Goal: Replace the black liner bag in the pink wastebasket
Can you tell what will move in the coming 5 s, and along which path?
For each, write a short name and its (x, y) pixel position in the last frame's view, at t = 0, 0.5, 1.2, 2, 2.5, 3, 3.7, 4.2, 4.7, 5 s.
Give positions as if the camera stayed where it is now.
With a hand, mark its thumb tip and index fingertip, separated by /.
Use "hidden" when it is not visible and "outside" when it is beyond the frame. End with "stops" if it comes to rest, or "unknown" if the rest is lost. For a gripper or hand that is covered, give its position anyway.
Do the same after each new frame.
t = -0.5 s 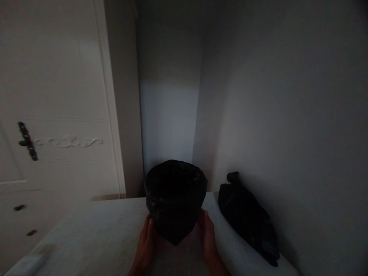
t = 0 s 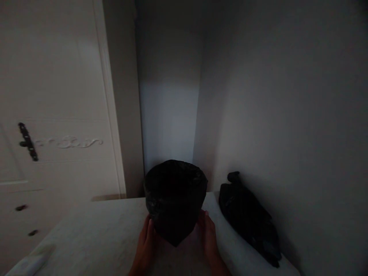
left hand: (152, 219)/(157, 211) (151, 219)/(157, 211) (151, 218)/(156, 210) (152, 218)/(156, 210) (149, 218)/(152, 209) stops

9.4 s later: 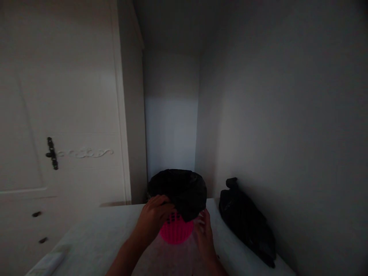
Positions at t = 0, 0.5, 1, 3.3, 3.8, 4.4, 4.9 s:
empty black liner bag: (179, 191) (176, 187) (178, 184) hidden (111, 229) stops
black bag containing trash: (247, 222) (247, 222) (247, 222) (247, 222) (243, 228) (237, 236) (238, 251)
left hand: (174, 208)/(174, 210) (170, 196)/(175, 195) (172, 201)/(177, 195) unknown
right hand: (195, 219)/(200, 207) (204, 200)/(205, 198) (212, 189)/(211, 187) (183, 141)/(178, 130) unknown

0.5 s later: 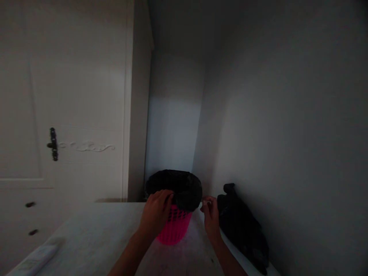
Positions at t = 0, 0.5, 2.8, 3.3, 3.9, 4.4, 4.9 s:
empty black liner bag: (175, 188) (178, 186) hidden (110, 224) stops
black bag containing trash: (243, 228) (243, 228) (243, 228) (238, 234) (232, 242) (231, 257) (228, 256)
right hand: (202, 203)/(203, 201) (211, 193)/(210, 191) (186, 144)/(182, 133) unknown

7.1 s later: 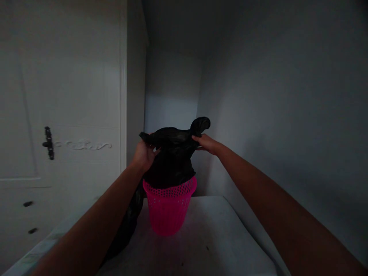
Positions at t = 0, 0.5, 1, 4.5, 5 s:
black bag containing trash: (172, 157) (168, 172) (165, 187) (175, 202) (175, 202)
left hand: (152, 133)/(155, 135) (142, 157)/(147, 160) (155, 211)/(147, 190) unknown
right hand: (189, 137)/(189, 138) (188, 161)/(187, 157) (190, 152)/(192, 149) (191, 206)/(186, 211) (193, 208)/(188, 208)

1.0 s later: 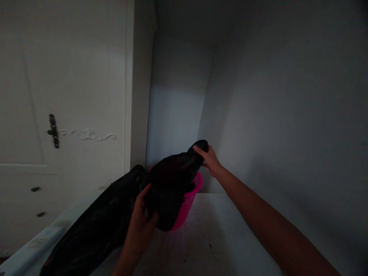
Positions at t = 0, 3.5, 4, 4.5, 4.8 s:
black bag containing trash: (171, 184) (178, 199) stops
right hand: (197, 148)/(199, 146) (194, 203)/(189, 207) (195, 205)/(191, 205) stops

